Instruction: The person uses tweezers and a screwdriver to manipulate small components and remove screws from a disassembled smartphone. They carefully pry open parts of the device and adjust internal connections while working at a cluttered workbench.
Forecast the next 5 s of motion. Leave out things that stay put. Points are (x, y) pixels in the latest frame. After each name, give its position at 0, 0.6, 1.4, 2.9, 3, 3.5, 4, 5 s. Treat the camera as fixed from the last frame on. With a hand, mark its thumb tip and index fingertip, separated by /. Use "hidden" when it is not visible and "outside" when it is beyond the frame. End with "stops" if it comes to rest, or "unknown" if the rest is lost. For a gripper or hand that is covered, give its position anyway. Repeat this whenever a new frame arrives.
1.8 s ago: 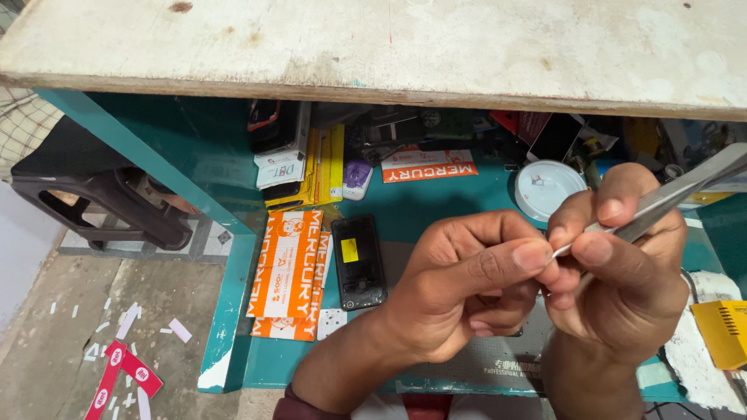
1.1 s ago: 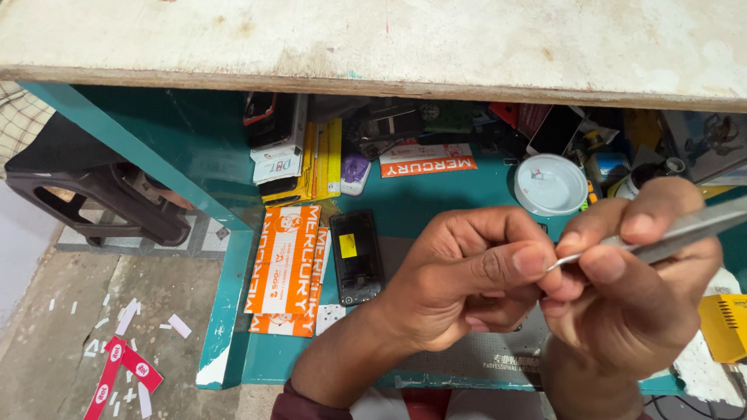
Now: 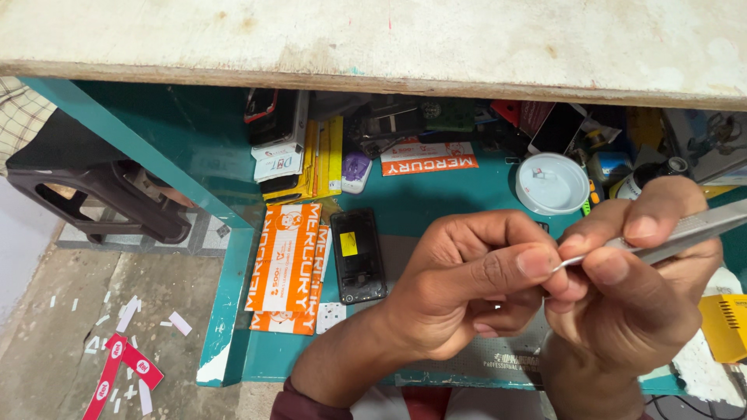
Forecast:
metal tweezers: (665, 237) (664, 228) (659, 225) (668, 213) (665, 211) (669, 221) (652, 208) (657, 259)
left hand: (525, 250)/(534, 286) (518, 250)/(524, 281) (519, 245)/(522, 280) (529, 253)/(537, 276) (527, 255)/(534, 275) (527, 257)/(536, 270) (522, 259)/(530, 279) (519, 281)/(524, 258)
right hand: (609, 255)/(632, 248) (602, 255)/(617, 246) (604, 245)/(620, 238) (612, 241)/(626, 235) (610, 243)/(626, 236) (603, 237)/(623, 238) (603, 250)/(618, 241) (602, 272)/(637, 251)

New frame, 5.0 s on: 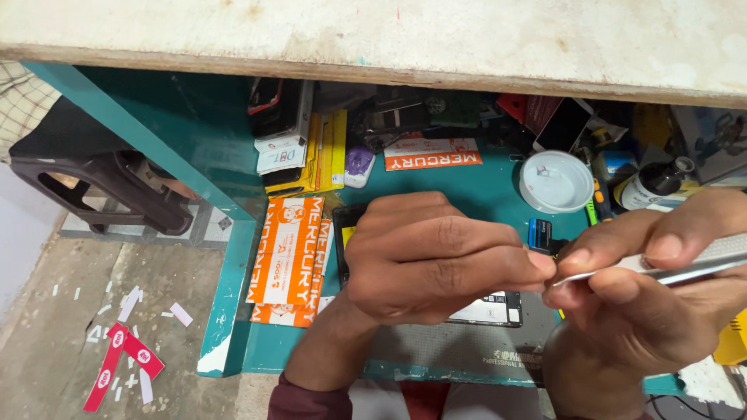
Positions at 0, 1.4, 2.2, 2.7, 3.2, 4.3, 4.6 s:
metal tweezers: (677, 262) (654, 305) (643, 289) (640, 279) (645, 271) (532, 267) (522, 264)
left hand: (534, 280)/(543, 258) (521, 294)/(527, 287) (509, 269)/(524, 277) (518, 276)/(523, 270) (515, 297)/(516, 286) (286, 317)/(276, 341) (291, 308)/(282, 328)
right hand: (618, 274)/(656, 254) (584, 304)/(635, 282) (573, 295)/(617, 278) (576, 292)/(616, 282) (570, 280)/(602, 275) (525, 298)/(534, 274) (524, 291)/(528, 276)

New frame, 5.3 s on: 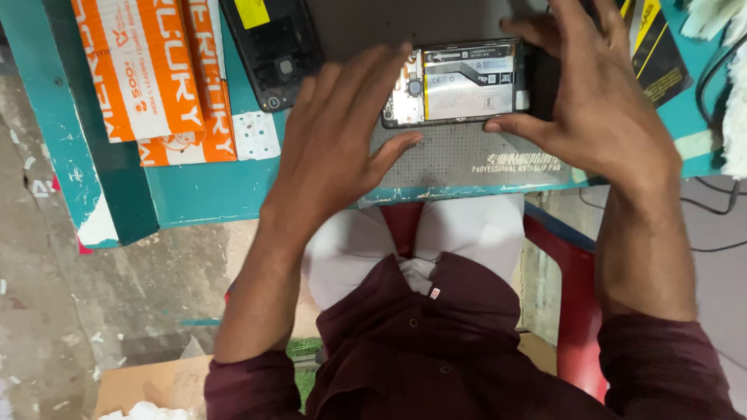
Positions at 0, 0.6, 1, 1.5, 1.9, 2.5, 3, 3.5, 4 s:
metal tweezers: (630, 14) (630, 14) (630, 14) outside outside outside (706, 5) stops
opened smartphone with exposed battery: (453, 83) (436, 43) (453, 55) (464, 60) (447, 66) (430, 84) (439, 85) stops
left hand: (417, 140)/(398, 54) (395, 144)/(395, 37) (393, 144)/(389, 41) (396, 132)/(385, 44) (394, 128)/(379, 45) (384, 130)/(365, 33) (396, 136)/(377, 43) (401, 136)/(389, 60) (405, 138)/(392, 61)
right hand: (490, 130)/outside (481, 142)/(558, 3) (482, 150)/outside (634, 41)/(653, 17) outside outside outside (592, 16)/outside (560, 22)/outside

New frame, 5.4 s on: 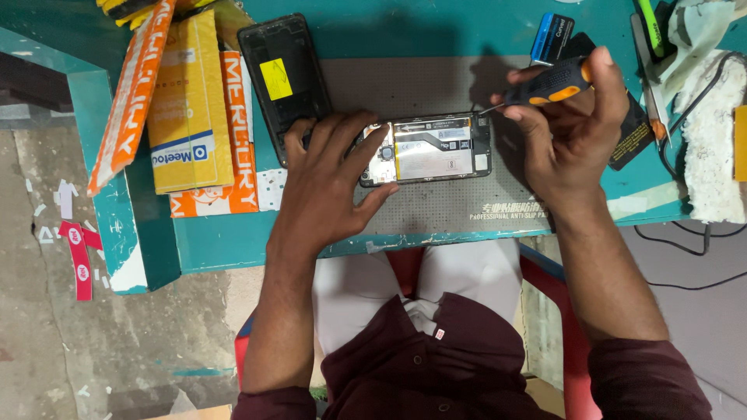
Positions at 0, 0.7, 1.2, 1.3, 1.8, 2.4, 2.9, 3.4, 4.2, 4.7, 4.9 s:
black and orange screwdriver: (546, 89) (543, 83) (523, 82) (528, 75) (522, 79) (536, 73) (529, 70) (532, 88) (538, 69) (517, 61) (525, 61)
left hand: (399, 191)/(381, 132) (396, 189)/(385, 127) (397, 187)/(390, 123) (400, 186)/(390, 122) (403, 183)/(386, 127) (404, 183)/(387, 129) (398, 189)/(389, 128) (399, 196)/(385, 138) (398, 178)/(384, 117) stops
right hand: (510, 105)/(599, 52) (511, 99)/(589, 50) (490, 120)/(538, 60) (491, 109)/(553, 45) (508, 101)/(530, 58) (500, 107)/(551, 38) (485, 117)/(547, 48) (498, 122)/(563, 68) (494, 104)/(571, 37) (491, 97)/(540, 30) (504, 110)/(552, 33)

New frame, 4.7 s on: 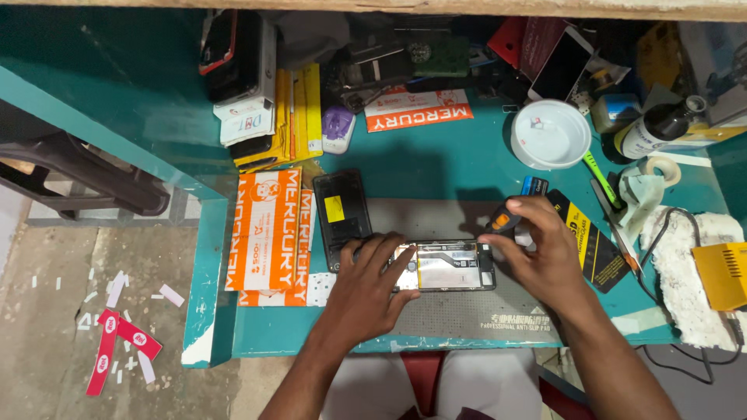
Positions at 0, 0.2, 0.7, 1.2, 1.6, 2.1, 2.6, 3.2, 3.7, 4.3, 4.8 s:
left hand: (419, 295)/(410, 249) (418, 293)/(411, 252) (399, 269)/(392, 270) (409, 272)/(395, 275) (407, 275)/(395, 276) (387, 277)/(385, 285) (383, 268)/(382, 283) (419, 274)/(409, 277) (476, 244)/(474, 237) (477, 241)/(473, 237) (481, 239)/(474, 235)
right hand: (487, 242)/(512, 204) (497, 251)/(520, 206) (492, 248)/(529, 204) (487, 251)/(518, 214) (491, 250)/(522, 213) (505, 235)/(524, 196) (494, 235)/(516, 190) (501, 235)/(518, 193) (496, 237)/(520, 195) (490, 242)/(516, 204) (498, 236)/(521, 194)

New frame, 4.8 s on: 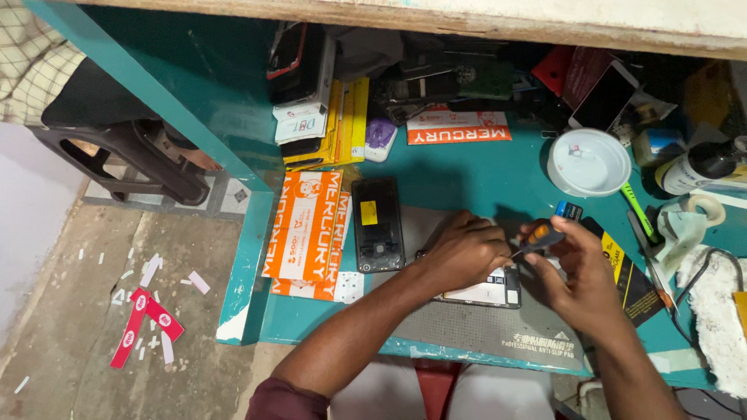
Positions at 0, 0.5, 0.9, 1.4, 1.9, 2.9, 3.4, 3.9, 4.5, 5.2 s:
black and orange screwdriver: (538, 238) (535, 239) (536, 241) (587, 238) (555, 242) (540, 244) (536, 248) (525, 258) (537, 244) (533, 249)
left hand: (509, 264)/(502, 259) (505, 264)/(500, 260) (504, 268)/(498, 262) (499, 260)/(492, 259) (439, 235)/(440, 232) (443, 235)/(441, 233) (445, 233)/(440, 232) (444, 223)/(444, 223) (463, 220)/(469, 226) (464, 212)/(459, 220)
right hand: (527, 262)/(555, 221) (518, 269)/(550, 222) (520, 264)/(555, 223) (553, 252)/(626, 223) (526, 263)/(577, 225) (516, 261)/(558, 225) (511, 269)/(550, 231) (518, 271)/(535, 241) (517, 274)/(546, 231) (508, 266)/(550, 234)

